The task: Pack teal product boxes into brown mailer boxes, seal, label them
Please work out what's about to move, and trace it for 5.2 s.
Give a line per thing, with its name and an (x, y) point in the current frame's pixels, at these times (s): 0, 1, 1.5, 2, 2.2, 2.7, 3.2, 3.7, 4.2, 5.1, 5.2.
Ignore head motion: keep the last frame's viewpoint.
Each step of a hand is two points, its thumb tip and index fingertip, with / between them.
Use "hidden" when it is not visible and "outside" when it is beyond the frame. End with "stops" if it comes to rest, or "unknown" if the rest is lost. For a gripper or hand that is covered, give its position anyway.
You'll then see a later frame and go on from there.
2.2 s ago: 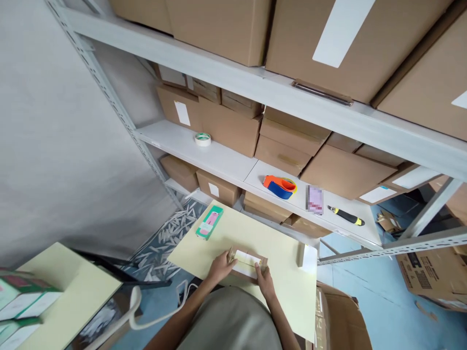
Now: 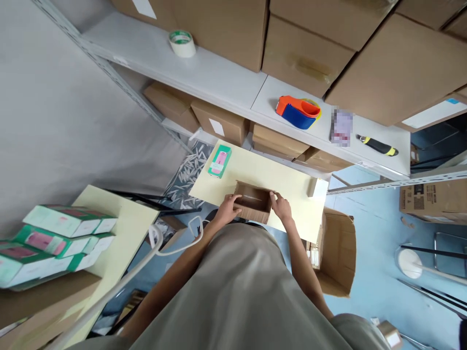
small brown mailer box: (252, 202) (114, 278) (85, 278) (60, 286) (60, 286) (54, 290) (58, 303) (58, 303) (58, 303) (87, 271) (92, 271)
clear plastic wrap: hidden outside outside outside outside outside outside outside outside (89, 267) (95, 266)
left hand: (239, 210)/(241, 198) (115, 305)/(100, 294) (98, 302)/(90, 290) outside/(16, 335) outside outside outside outside outside (84, 287)/(94, 274) (85, 284)/(96, 273)
right hand: (270, 194)/(273, 195) (119, 243)/(144, 245) (80, 246)/(106, 247) (93, 241)/(108, 232) (76, 244)/(94, 236) outside/(20, 283) outside outside outside (79, 267)/(78, 262) (92, 265)/(92, 262)

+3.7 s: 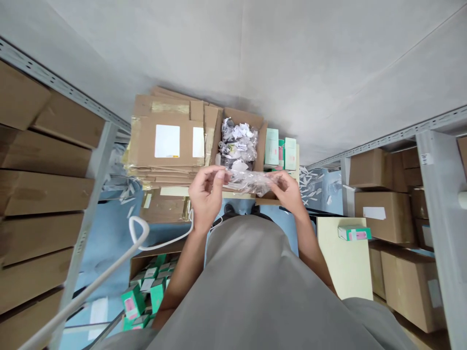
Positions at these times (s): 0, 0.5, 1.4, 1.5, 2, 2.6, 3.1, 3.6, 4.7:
small brown mailer box: (269, 193) (269, 193) (274, 190) (272, 190) (270, 193) (276, 190) (296, 222) (342, 266) (356, 277)
clear plastic wrap: (248, 182) (292, 183) (273, 187) (272, 188) (269, 193) (276, 189) (295, 222) (338, 265) (355, 276)
left hand: (222, 172)/(223, 170) (284, 178)/(283, 168) (261, 190)/(262, 187) (262, 189)/(262, 186) (267, 195)/(265, 193) (263, 196)/(266, 184) (288, 220)/(298, 200) (335, 261)/(353, 251) unknown
right hand: (268, 182)/(269, 182) (302, 187)/(303, 170) (282, 189)/(280, 183) (281, 193)/(277, 188) (275, 190)/(270, 187) (290, 194)/(289, 182) (306, 241)/(310, 227) (338, 284)/(352, 275) (359, 301)/(369, 296)

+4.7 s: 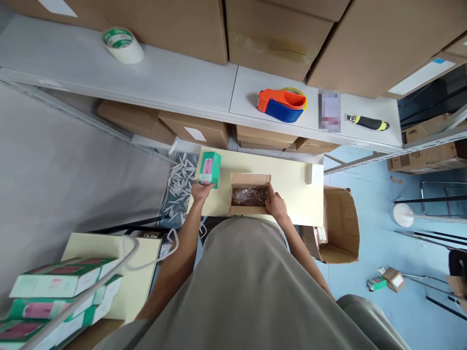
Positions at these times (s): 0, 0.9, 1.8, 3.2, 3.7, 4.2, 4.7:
small brown mailer box: (250, 194) (252, 203) (251, 202) (229, 217) (141, 302) (110, 325) (113, 323)
teal product box with pink picture: hidden (253, 198) (251, 198) (230, 215) (151, 288) (127, 305) (129, 306)
right hand: (271, 200)/(270, 183) (265, 208)/(266, 189) (265, 207)/(265, 191) (246, 210)/(240, 198) (153, 274)/(140, 268) (123, 291)/(111, 286) (109, 307)/(106, 299)

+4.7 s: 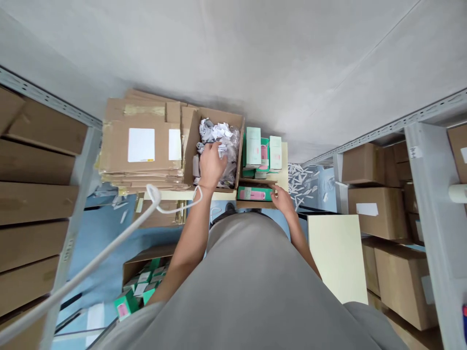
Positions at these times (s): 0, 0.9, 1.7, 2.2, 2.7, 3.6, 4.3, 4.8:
small brown mailer box: (256, 193) (257, 192) (273, 193) (273, 193) (273, 193) (264, 189) (260, 192) (260, 192)
clear plastic wrap: (223, 150) (219, 166) (265, 179) (267, 189) (258, 193) (256, 191) stops
left hand: (225, 155)/(221, 145) (213, 155)/(214, 157) (269, 183)/(263, 177) (259, 185)/(256, 178) (251, 197)/(255, 187) (252, 199)/(253, 189) (250, 192)/(254, 189) (247, 205)/(244, 193)
right hand: (272, 193)/(270, 185) (269, 188)/(265, 181) (290, 181)/(287, 186) (289, 187)/(288, 187) (275, 193)/(274, 194) (274, 188)/(270, 179) (263, 189)/(259, 187) (274, 195)/(274, 197)

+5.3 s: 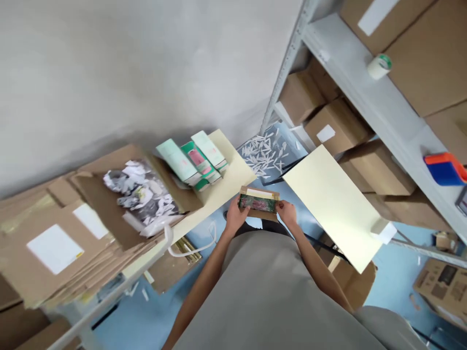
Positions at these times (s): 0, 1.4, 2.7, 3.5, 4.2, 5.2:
orange and blue tape dispenser: (445, 169) (445, 169) (438, 168) (370, 204) (358, 210) (363, 202)
small brown mailer box: (259, 203) (345, 199) stops
left hand: (248, 206)/(242, 193) (326, 189)/(328, 186) (397, 186)/(403, 187) (377, 191)/(365, 193) (361, 197)/(350, 199) (323, 181)/(321, 183)
right hand: (279, 204)/(277, 206) (347, 210)/(345, 202) (426, 175)/(433, 171) (371, 211)/(360, 206) (361, 215)/(356, 216) (362, 203)/(362, 209)

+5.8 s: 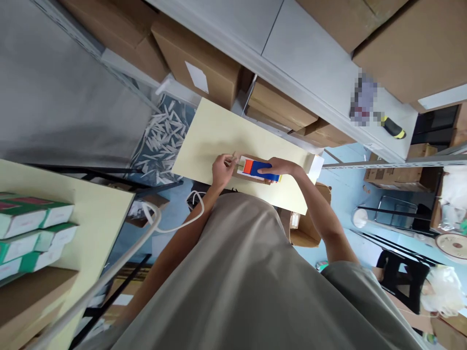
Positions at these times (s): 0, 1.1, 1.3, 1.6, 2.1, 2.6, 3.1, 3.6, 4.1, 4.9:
orange and blue tape dispenser: (260, 169) (282, 181) (291, 178) (296, 150) (351, 70) (338, 67) (290, 138) (287, 180) stops
small brown mailer box: (254, 169) (251, 170) (252, 170) (259, 173) (259, 173) (259, 173) (259, 173) (250, 170) (247, 169) (240, 159)
left hand: (235, 159)/(231, 157) (234, 160)/(231, 158) (234, 160)/(230, 155) (275, 141)/(277, 142) (327, 105)/(343, 96) (315, 115)/(338, 87) (268, 162)/(273, 142) (239, 169)/(233, 162) (231, 167)/(233, 164) (226, 183)/(225, 178)
right hand: (254, 176)/(266, 178) (281, 183)/(285, 179) (284, 180)/(286, 180) (294, 149)/(295, 157) (339, 85)/(329, 95) (325, 94)/(324, 95) (288, 150)/(290, 145) (278, 181)/(282, 176) unknown

